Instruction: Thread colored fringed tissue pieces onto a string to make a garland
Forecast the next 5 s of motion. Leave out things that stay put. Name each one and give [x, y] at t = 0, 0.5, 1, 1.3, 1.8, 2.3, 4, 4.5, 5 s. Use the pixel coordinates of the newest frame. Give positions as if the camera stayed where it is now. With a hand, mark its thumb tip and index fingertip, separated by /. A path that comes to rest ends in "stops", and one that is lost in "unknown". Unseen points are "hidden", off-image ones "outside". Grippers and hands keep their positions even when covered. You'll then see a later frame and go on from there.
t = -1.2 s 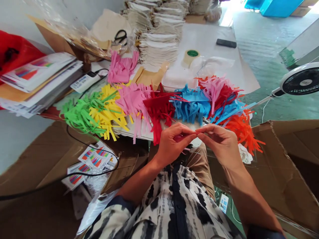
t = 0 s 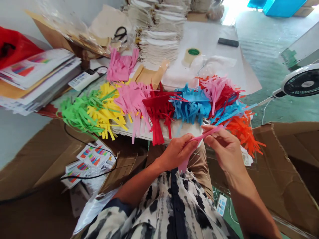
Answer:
pink fringed tissue piece: [193, 144] [224, 66] [196, 91] stops
thin garland string: [198, 138] [203, 134] [191, 156] [140, 130] [131, 133] [122, 136] hidden hidden hidden
left hand: [200, 143]/[193, 151] [183, 135]/[185, 135] [107, 115]/[111, 115] [94, 123]/[98, 109] [86, 116]/[84, 104] [82, 109]/[83, 106] [105, 111]/[103, 110] [102, 108]/[102, 110] [97, 96]/[99, 102]
right hand: [207, 137]/[206, 134] [218, 94]/[217, 78] [190, 113]/[188, 112] [130, 122]/[130, 124] [115, 110]/[117, 113] [117, 101]/[119, 103] [175, 129]/[172, 122] unknown

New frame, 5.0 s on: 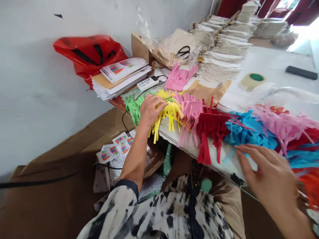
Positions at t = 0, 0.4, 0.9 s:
yellow fringed tissue piece: [168, 112] [160, 112] [161, 109]
left hand: [167, 102]/[165, 106] [166, 100]/[164, 103] [156, 115]/[156, 112]

